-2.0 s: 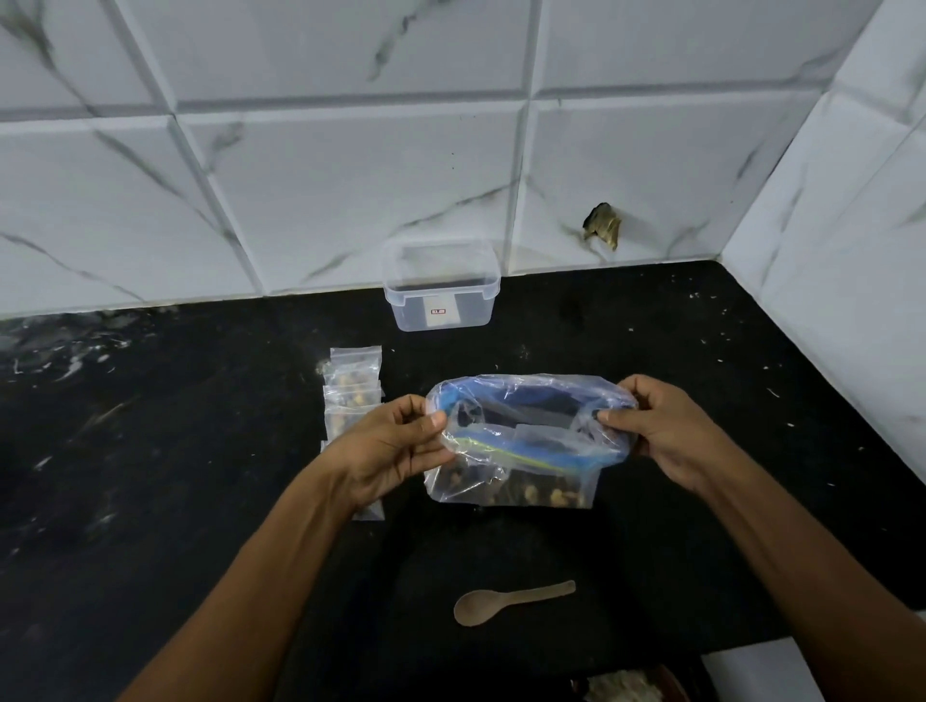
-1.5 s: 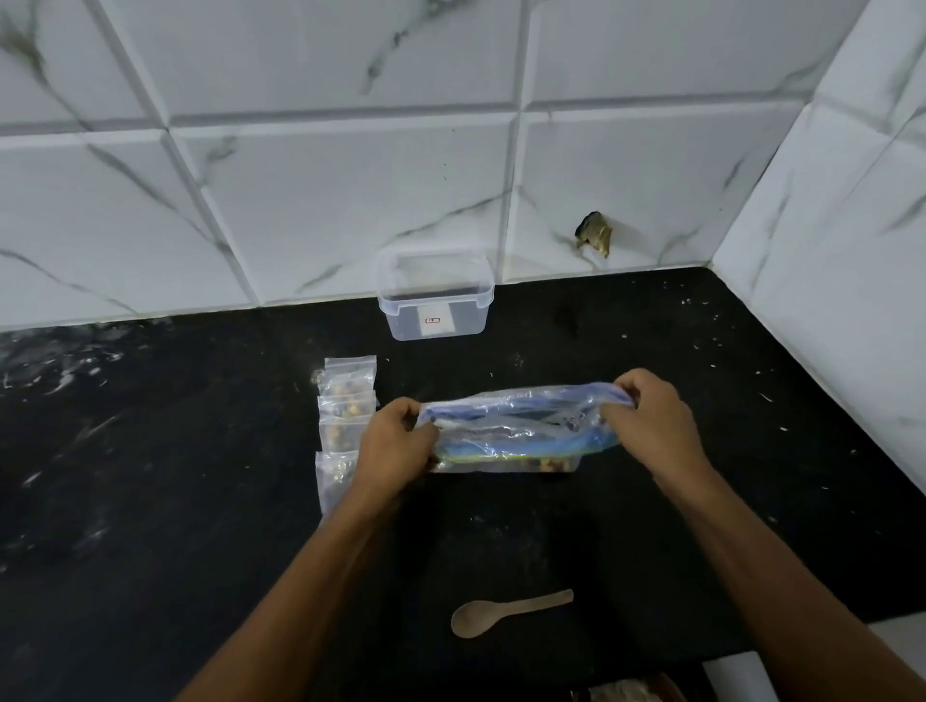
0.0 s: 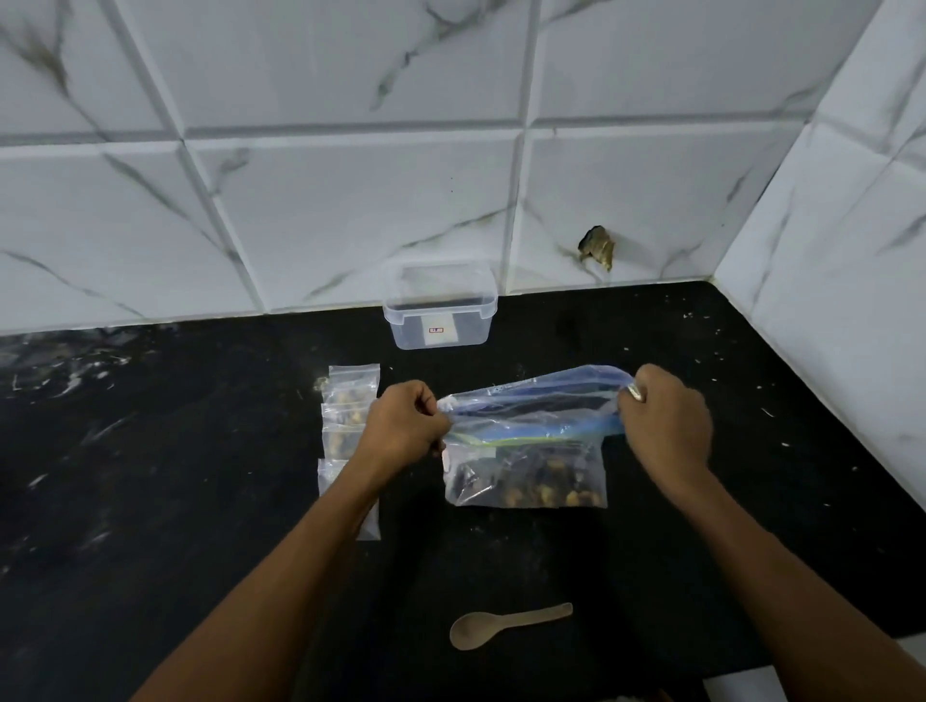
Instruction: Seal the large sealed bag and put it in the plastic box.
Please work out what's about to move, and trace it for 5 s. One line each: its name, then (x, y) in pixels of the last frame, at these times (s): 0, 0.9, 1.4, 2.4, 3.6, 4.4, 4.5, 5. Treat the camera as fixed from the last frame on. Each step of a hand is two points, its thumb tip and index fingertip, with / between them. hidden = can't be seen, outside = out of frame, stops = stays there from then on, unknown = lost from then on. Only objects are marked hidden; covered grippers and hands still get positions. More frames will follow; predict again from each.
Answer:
left hand: (441, 420)/(436, 416) (453, 389)/(457, 399) (473, 422)/(463, 412) (434, 386)/(428, 387) (453, 403)/(455, 391) (439, 388)/(439, 400) (446, 386)/(440, 402) (440, 396)/(450, 398)
right hand: (630, 387)/(629, 405) (596, 391)/(601, 401) (613, 405)/(620, 399) (602, 414)/(609, 409) (611, 399)/(615, 400) (649, 407)/(648, 395) (642, 400)/(646, 389) (639, 371)/(650, 369)

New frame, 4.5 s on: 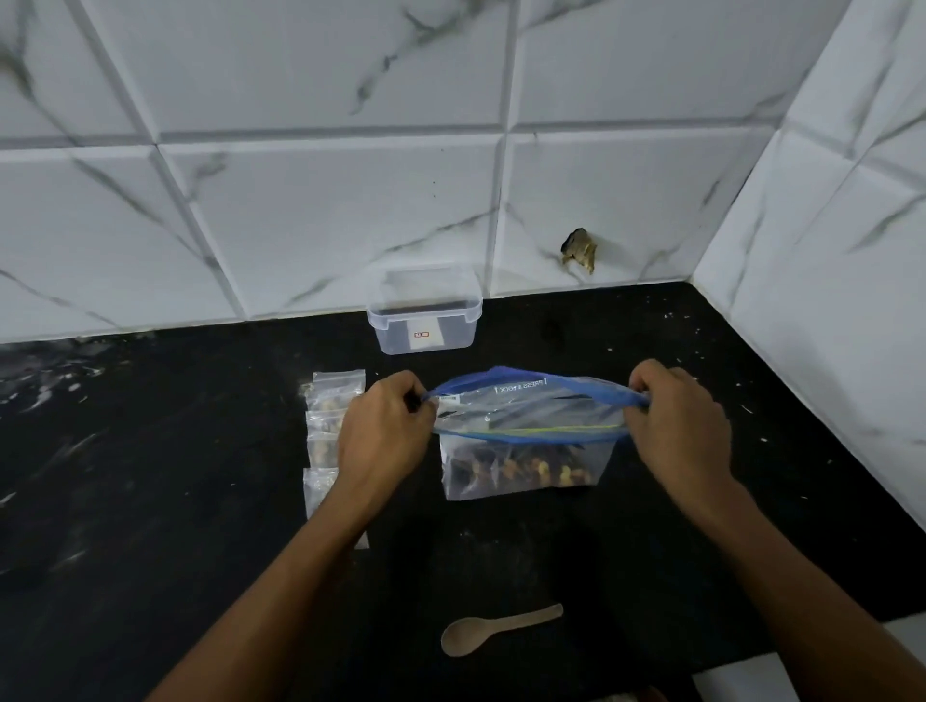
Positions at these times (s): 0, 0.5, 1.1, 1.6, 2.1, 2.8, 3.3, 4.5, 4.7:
large zip bag of nuts with blue seal: (528, 437) (526, 436) (529, 440) (546, 431) (532, 451) (527, 425) (519, 430) (540, 449) (541, 451)
left hand: (433, 391)/(427, 407) (427, 401)/(437, 403) (428, 390)/(432, 396) (426, 389)/(428, 387) (457, 360)/(453, 380) (452, 471)/(441, 485) (458, 339)/(465, 333) (623, 400)/(613, 399) (619, 384)/(612, 389)
right hand: (627, 400)/(630, 390) (623, 372)/(634, 370) (637, 398)/(643, 393) (661, 361)/(640, 366) (458, 411)/(453, 356) (485, 316)/(484, 331) (511, 365)/(500, 324) (651, 396)/(641, 365) (611, 460)/(606, 426)

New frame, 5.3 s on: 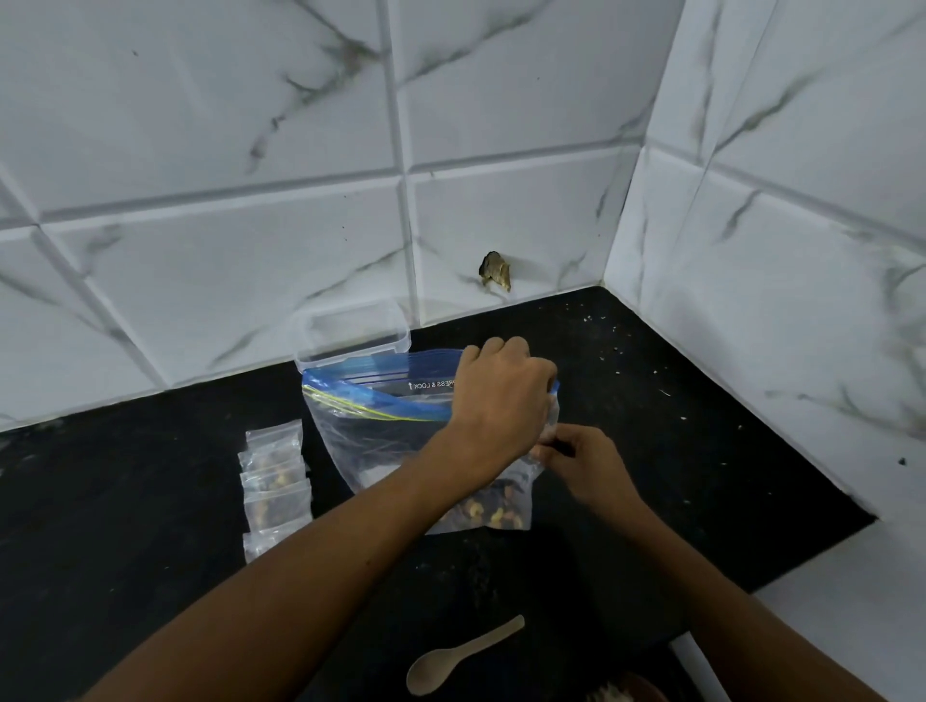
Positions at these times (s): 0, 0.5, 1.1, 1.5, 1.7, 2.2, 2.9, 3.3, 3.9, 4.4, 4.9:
large zip bag of nuts with blue seal: (422, 437) (456, 445) (448, 442) (442, 445) (444, 447) (445, 452) (433, 449) (435, 448) (428, 448) (432, 445) (428, 454)
left hand: (554, 385)/(551, 370) (532, 386)/(530, 328) (452, 362)/(442, 356) (379, 374)/(367, 371) (390, 379)/(376, 375) (415, 374)/(405, 376) (377, 373)/(367, 373) (355, 388)/(343, 388) (325, 392)/(309, 405) (307, 391)/(314, 399) (319, 400)/(328, 392)
right hand: (534, 449)/(528, 452) (541, 452)/(536, 455) (519, 366)/(528, 365) (528, 365)/(532, 361) (495, 382)/(484, 361) (437, 380)/(433, 366) (445, 375)/(445, 369) (471, 379)/(473, 373) (505, 375)/(514, 377) (516, 369)/(521, 370) (516, 378)/(506, 361)

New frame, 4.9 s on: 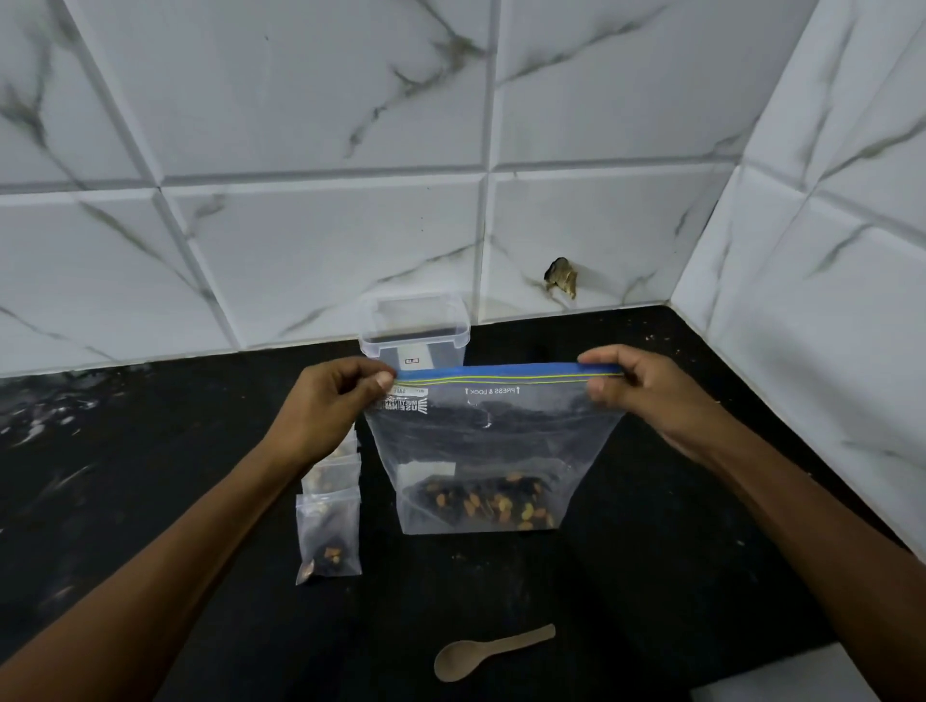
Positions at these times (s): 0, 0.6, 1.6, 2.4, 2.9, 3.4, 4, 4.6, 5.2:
large zip bag of nuts with blue seal: (486, 449) (481, 470) (478, 510) (475, 534) (481, 520) (565, 456) (562, 460) (554, 467) (554, 467)
left hand: (389, 380)/(398, 374) (381, 410)/(393, 403) (396, 469)/(396, 444) (425, 523)/(423, 505) (428, 498)/(426, 493) (513, 422)/(506, 414) (489, 442)/(482, 385) (340, 293)/(351, 320) (340, 306)/(370, 325)
right hand: (583, 386)/(575, 368) (575, 408)/(568, 402) (555, 485)/(552, 467) (526, 515)/(522, 500) (530, 492)/(528, 483) (621, 436)/(612, 432) (616, 455)/(612, 400) (467, 270)/(473, 299) (464, 280)/(458, 308)

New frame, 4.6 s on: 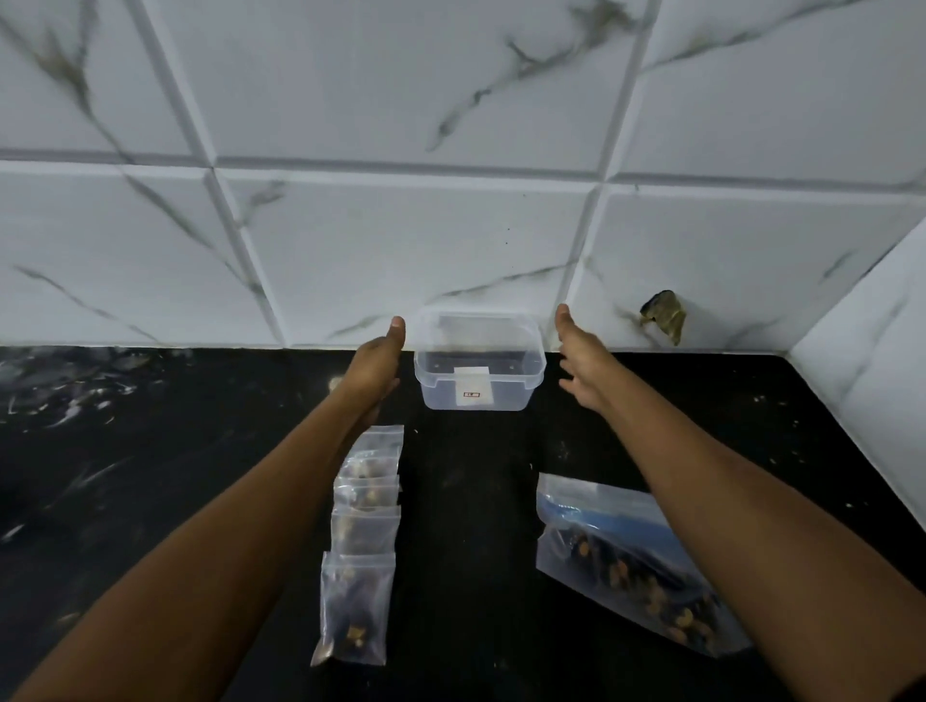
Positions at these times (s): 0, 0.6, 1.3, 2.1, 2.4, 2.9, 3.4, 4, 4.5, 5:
large zip bag of nuts with blue seal: (625, 564) (625, 564) (625, 564) (660, 564) (640, 560) (626, 614) (610, 662) (552, 407) (495, 387) (482, 403)
clear plastic box: (479, 362) (483, 371) (486, 437) (486, 445) stops
left hand: (402, 316)/(408, 343) (400, 337)/(431, 356) (396, 416)/(436, 427) (589, 528)/(588, 461) (578, 526)/(580, 502) (557, 529)/(556, 523) (552, 687)/(543, 602) (452, 381)/(453, 359) (416, 395)/(399, 389) (422, 395)/(407, 385)
right hand: (557, 305)/(555, 333) (552, 317)/(536, 343) (559, 388)/(541, 419) (753, 506)/(737, 445) (769, 610)/(745, 566) (747, 602)/(742, 588) (698, 691)/(707, 695) (649, 386)/(645, 392) (551, 350)/(549, 338) (535, 438)/(526, 380)

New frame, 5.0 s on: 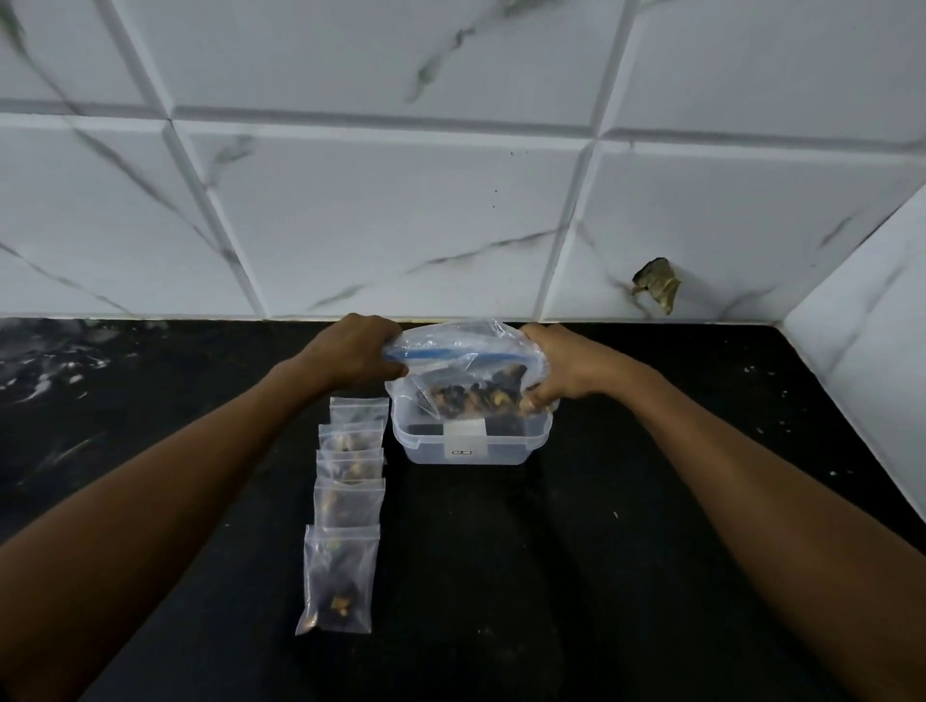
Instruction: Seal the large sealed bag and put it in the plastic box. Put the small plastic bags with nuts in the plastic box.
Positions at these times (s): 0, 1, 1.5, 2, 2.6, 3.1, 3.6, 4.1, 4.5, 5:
large zip bag of nuts with blue seal: (469, 375) (467, 377) (471, 392) (464, 392) stops
small plastic bag with nuts: (339, 579) (339, 579) (339, 579) (339, 579) (339, 579) (339, 579) (340, 575) (382, 544) (501, 352) (500, 403)
left hand: (406, 367)/(390, 357) (404, 352)/(420, 313) (431, 399)/(425, 350) (426, 379)/(424, 350) (421, 378)/(427, 357) (320, 382)/(308, 369) (309, 591)/(327, 604) (348, 548)/(381, 540) (478, 320)/(504, 350) (493, 336)/(497, 391)
right hand: (522, 410)/(513, 351) (540, 346)/(527, 332) (525, 359)/(517, 362) (495, 398)/(495, 341) (506, 380)/(506, 359) (521, 357)/(529, 336) (357, 581)/(381, 556) (359, 557)/(351, 558) (515, 342)/(499, 350) (496, 405)/(502, 392)

